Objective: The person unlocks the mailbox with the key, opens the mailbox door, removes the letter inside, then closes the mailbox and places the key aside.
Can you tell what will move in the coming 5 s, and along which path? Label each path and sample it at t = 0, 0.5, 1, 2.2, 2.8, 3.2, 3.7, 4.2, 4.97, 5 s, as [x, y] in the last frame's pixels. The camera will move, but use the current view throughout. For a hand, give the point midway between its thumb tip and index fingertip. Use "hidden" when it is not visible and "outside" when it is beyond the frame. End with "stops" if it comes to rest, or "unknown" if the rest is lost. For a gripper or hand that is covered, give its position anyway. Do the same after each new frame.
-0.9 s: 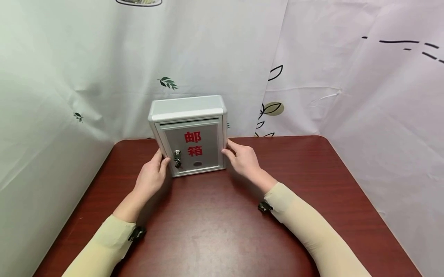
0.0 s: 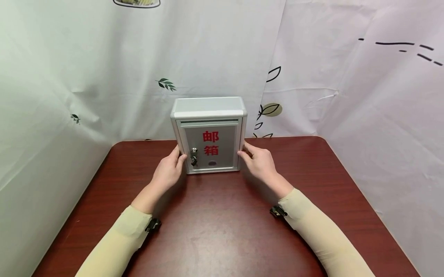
right hand: [236, 147] [242, 148] [243, 147] [241, 149] [220, 156] [206, 156] [197, 155] stops

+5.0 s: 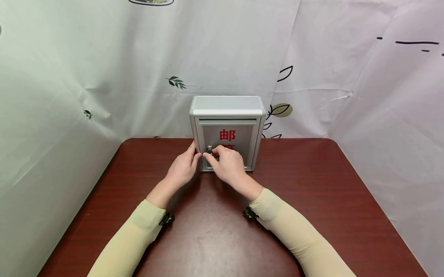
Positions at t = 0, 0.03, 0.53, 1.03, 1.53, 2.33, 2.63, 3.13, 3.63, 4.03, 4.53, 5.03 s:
bunch of black-headed keys: [210, 152] [210, 152] [209, 152] [209, 152] [209, 154] [209, 155] [209, 155] [210, 160] [212, 167] [217, 175] [226, 182] [235, 186]
right hand: [205, 154] [205, 154] [205, 154] [204, 155] [204, 155] [203, 155] [203, 156] [204, 160] [207, 167] [212, 175] [220, 182] [229, 187]

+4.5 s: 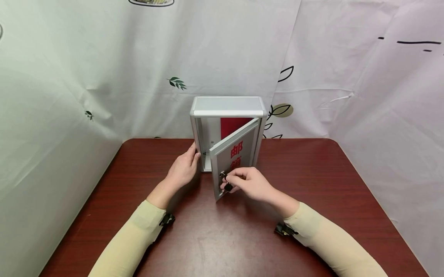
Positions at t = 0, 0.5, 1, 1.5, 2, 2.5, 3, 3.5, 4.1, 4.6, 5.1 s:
bunch of black-headed keys: [227, 182] [236, 187] [245, 191] [254, 193] [261, 193] [266, 193] stops
left hand: [194, 147] [195, 146] [195, 147] [195, 146] [195, 147] [196, 147] [195, 148] [190, 147] [204, 152] [217, 149] [220, 142]
right hand: [221, 182] [230, 188] [239, 192] [249, 194] [257, 194] [262, 195] stops

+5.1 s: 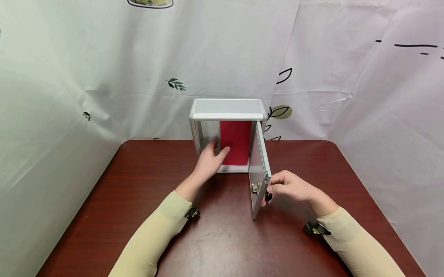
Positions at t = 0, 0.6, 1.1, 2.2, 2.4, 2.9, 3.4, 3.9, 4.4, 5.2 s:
red envelope: [235, 142] [236, 143] [238, 145] [233, 147] [233, 149] [221, 155] [206, 163] [187, 164] [172, 162] [152, 164]
left hand: [219, 143] [226, 144] [230, 144] [222, 148] [222, 152] [209, 158] [194, 166] [175, 168] [159, 167] [139, 167]

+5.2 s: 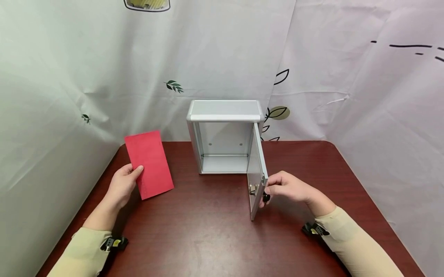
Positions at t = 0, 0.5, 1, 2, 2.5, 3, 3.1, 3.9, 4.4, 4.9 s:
red envelope: [150, 165] [150, 172] [151, 174] stops
left hand: [138, 169] [139, 172] [138, 172] [128, 176] [128, 178] [136, 173] [142, 172] [179, 155] [187, 149] [191, 148]

